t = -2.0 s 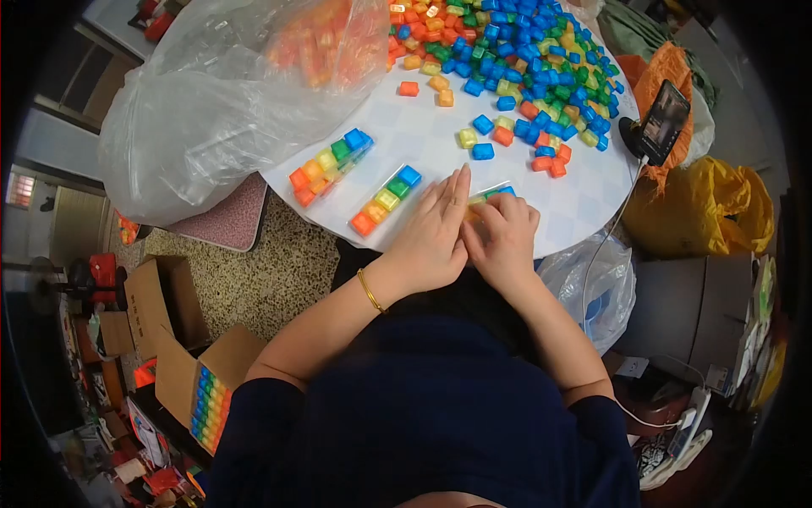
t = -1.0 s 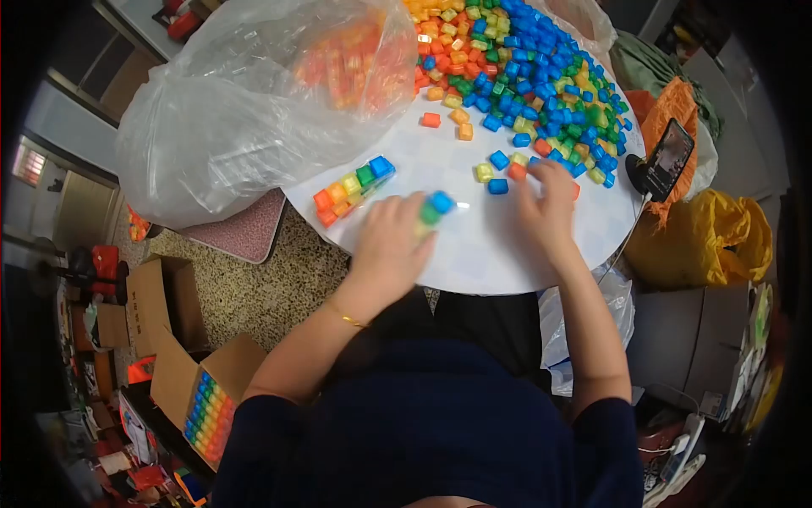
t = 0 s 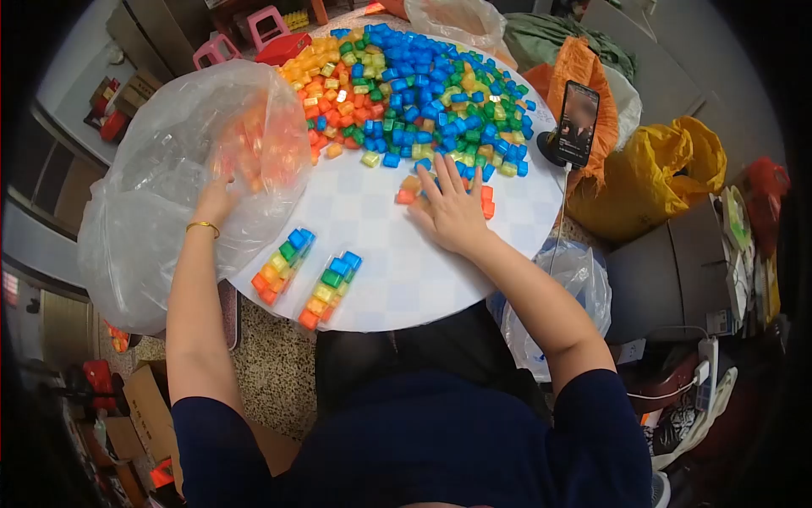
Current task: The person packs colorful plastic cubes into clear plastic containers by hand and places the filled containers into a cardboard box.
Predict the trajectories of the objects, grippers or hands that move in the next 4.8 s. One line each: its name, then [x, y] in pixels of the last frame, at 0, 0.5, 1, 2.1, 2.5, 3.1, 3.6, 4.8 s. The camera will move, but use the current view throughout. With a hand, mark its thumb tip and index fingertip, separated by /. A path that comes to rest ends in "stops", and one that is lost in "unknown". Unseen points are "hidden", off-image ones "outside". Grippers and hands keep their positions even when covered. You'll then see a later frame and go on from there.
clear plastic container: hidden hidden hidden [416, 292] [412, 289] [419, 281] [427, 267] [410, 281]
blue plastic cube: hidden [453, 216] [450, 215] hidden hidden [453, 222] [451, 219] [432, 263]
left hand: [236, 191]/[232, 175] [214, 205]/[222, 177] [243, 171]/[235, 150] [422, 315]/[414, 279] [422, 308]/[402, 265] [430, 294]/[423, 266] [435, 289]/[436, 262] [425, 294]/[420, 260]
right hand: [414, 209]/[422, 169] [446, 220]/[450, 192] [481, 215]/[482, 204] [406, 212]/[406, 198] [402, 199]/[407, 171] [438, 231]/[437, 215] [476, 157]/[483, 158] [449, 284]/[443, 258]

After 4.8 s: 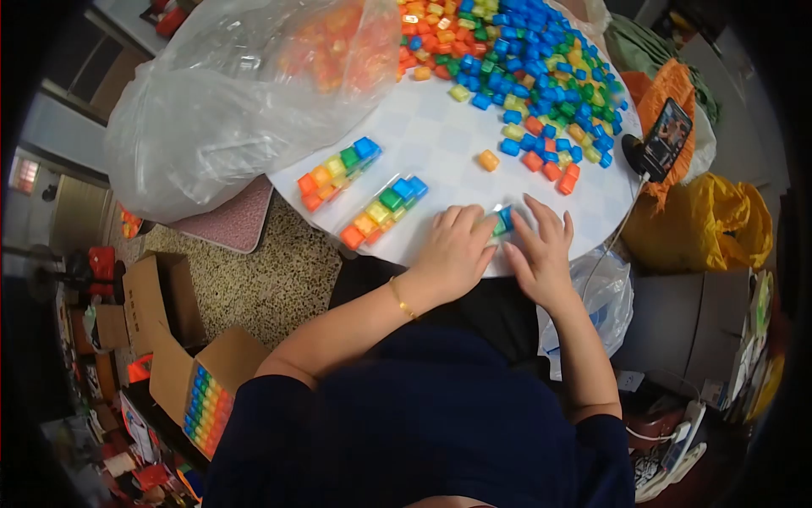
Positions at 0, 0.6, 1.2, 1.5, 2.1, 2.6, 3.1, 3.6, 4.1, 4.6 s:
stack of filled clear containers: [339, 174] [339, 174] [339, 174] [339, 174] [339, 174] [345, 164] [205, 427] [249, 435] [247, 431] hidden
clear plastic container: [387, 215] [387, 210] [198, 439] [259, 431] hidden hidden hidden hidden hidden hidden
clear plastic container: [377, 213] [383, 211] [198, 441] [259, 432] hidden hidden hidden hidden hidden hidden
clear plastic container: [476, 229] [375, 216] [197, 446] [256, 436] hidden hidden hidden hidden hidden hidden
left hand: [487, 248]/[495, 210] [397, 237]/[379, 173] [200, 434]/[188, 436] [262, 430]/[243, 432] [223, 414]/[209, 413] [342, 199]/[334, 174] [218, 426]/[201, 423] [250, 430]/[239, 431] [248, 425]/[232, 420] [187, 407]/[180, 403]
right hand: [514, 245]/[517, 216] [504, 246]/[505, 231] [432, 211]/[429, 206] [422, 215]/[420, 209] [444, 222]/[440, 216] [451, 225]/[450, 221] [453, 219]/[448, 215] [454, 219]/[450, 216] [453, 220]/[449, 216] [469, 176]/[468, 171]

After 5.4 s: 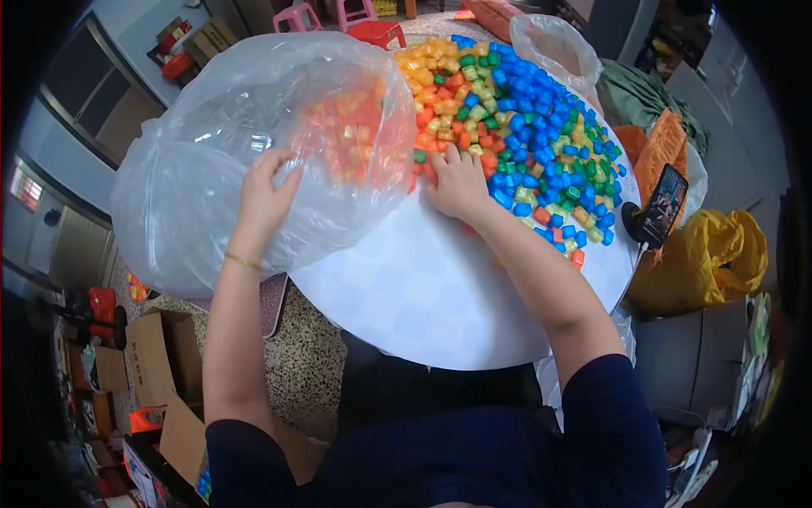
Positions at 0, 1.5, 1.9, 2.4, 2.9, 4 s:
clear plastic container: hidden [447, 307] [448, 308] [447, 307] [449, 304] [433, 294]
left hand: [297, 172]/[291, 155] [440, 331]/[444, 305] [467, 241]/[469, 226] [433, 331]/[433, 307] [440, 324]/[446, 308] [454, 311]/[458, 277]
right hand: [429, 184]/[435, 155] [475, 247]/[479, 240] [477, 248]/[477, 248] [494, 260]/[499, 251] [503, 231]/[497, 222] [491, 226]/[492, 214]

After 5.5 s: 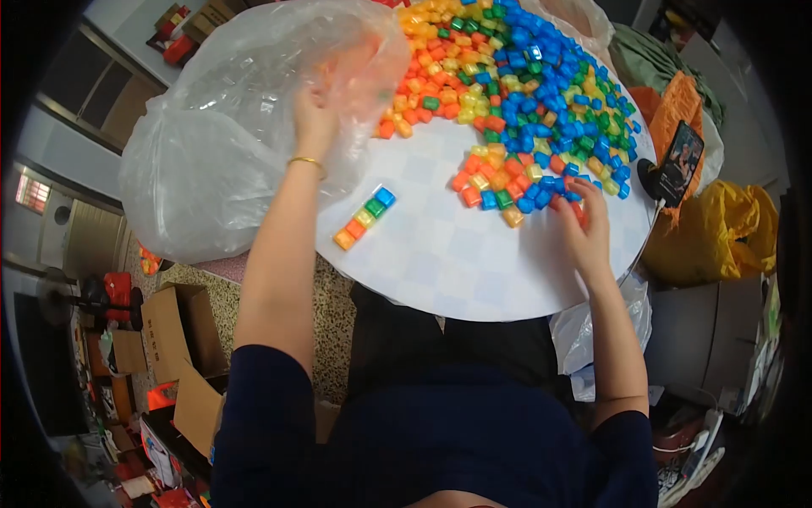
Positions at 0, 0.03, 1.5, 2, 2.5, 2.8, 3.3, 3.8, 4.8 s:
clear plastic container: hidden hidden [411, 269] [428, 276] [434, 292] [415, 276] [448, 261] [446, 260] [443, 244]
clear plastic container: hidden hidden [417, 270] [434, 278] [448, 300] [432, 167] [432, 149] stops
left hand: [338, 94]/[314, 85] [332, 92]/[306, 83] [409, 295]/[394, 249] [425, 288]/[415, 249] [436, 318]/[430, 268] [415, 289]/[398, 250] [444, 290]/[437, 265] [439, 292]/[435, 269] [447, 270]/[446, 240]
right hand: [562, 202]/[570, 183] [564, 202]/[570, 186] [450, 272]/[457, 272] [452, 286]/[451, 274] [456, 326]/[459, 313] [454, 203]/[460, 197] [498, 158]/[500, 154] [489, 169]/[495, 157] [456, 255]/[458, 244]

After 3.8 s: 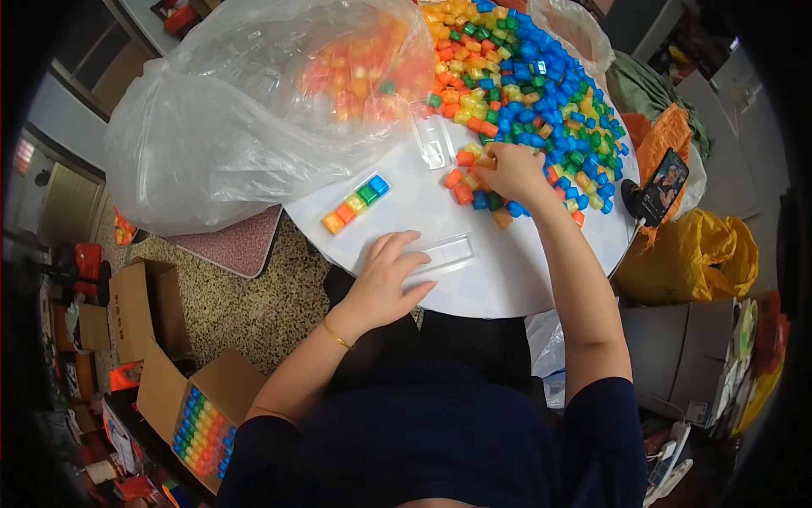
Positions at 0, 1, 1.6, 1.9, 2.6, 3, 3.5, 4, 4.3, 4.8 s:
clear plastic container: [434, 254] [431, 238] [432, 246] [427, 248] [351, 200] stops
clear plastic container: [434, 142] [434, 142] [434, 142] [434, 142] [441, 224] [444, 271] [427, 254] [429, 240] [443, 233] [440, 235]
green plastic cube: [494, 201] [494, 201] [449, 240] [442, 243] hidden hidden hidden hidden hidden hidden
blue plastic cube: [480, 199] [480, 199] [480, 199] [456, 232] hidden hidden hidden hidden hidden hidden
left hand: [427, 283]/[425, 261] [435, 263]/[438, 233] [437, 266]/[451, 235] [436, 268]/[446, 236] [391, 247]/[375, 197] [432, 292]/[433, 268] [436, 278]/[421, 230] [440, 261]/[443, 227] [438, 258]/[449, 227] [441, 257]/[455, 224]
right hand: [484, 170]/[490, 160] [446, 249]/[449, 239] [470, 222]/[477, 209] [458, 241]/[460, 229] [459, 230]/[451, 219] [490, 196]/[491, 186] [450, 207]/[470, 186] [476, 161]/[479, 154] [496, 163]/[501, 154] [527, 146]/[534, 138]

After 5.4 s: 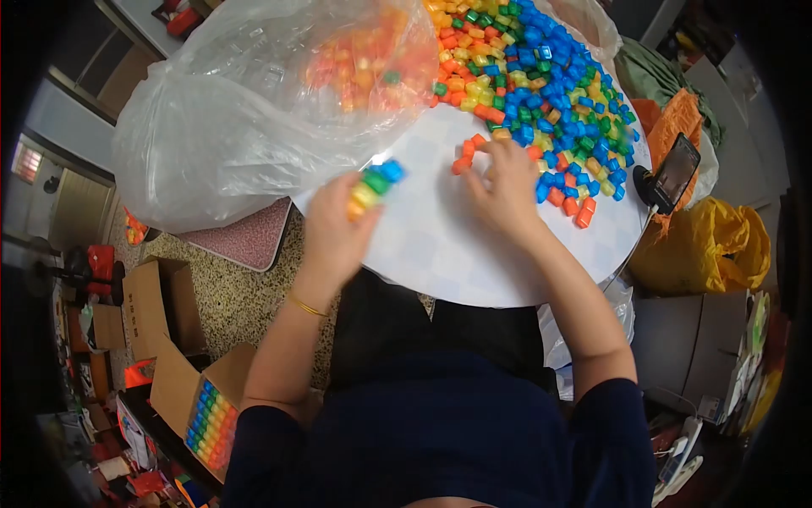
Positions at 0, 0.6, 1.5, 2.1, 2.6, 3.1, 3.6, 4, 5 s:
clear plastic container: hidden hidden hidden [471, 260] [463, 263] [463, 263] [434, 249] [452, 233] [458, 228]
red plastic cube: hidden hidden [472, 182] [472, 182] [464, 193] [456, 205] [456, 225] hidden hidden
left hand: [383, 212]/[367, 179] [358, 201]/[330, 149] [301, 113]/[297, 103] [451, 277]/[454, 245] [476, 196]/[480, 173] [453, 222]/[445, 196] [445, 272]/[423, 224] [456, 256]/[459, 219] [458, 251]/[472, 219]
right hand: [467, 175]/[479, 153] [511, 177]/[529, 145] [544, 200]/[569, 180] [512, 198]/[519, 189] [485, 184]/[490, 182] [487, 203]/[486, 196] [455, 225]/[473, 193] [469, 130]/[473, 120] [513, 171]/[508, 147]

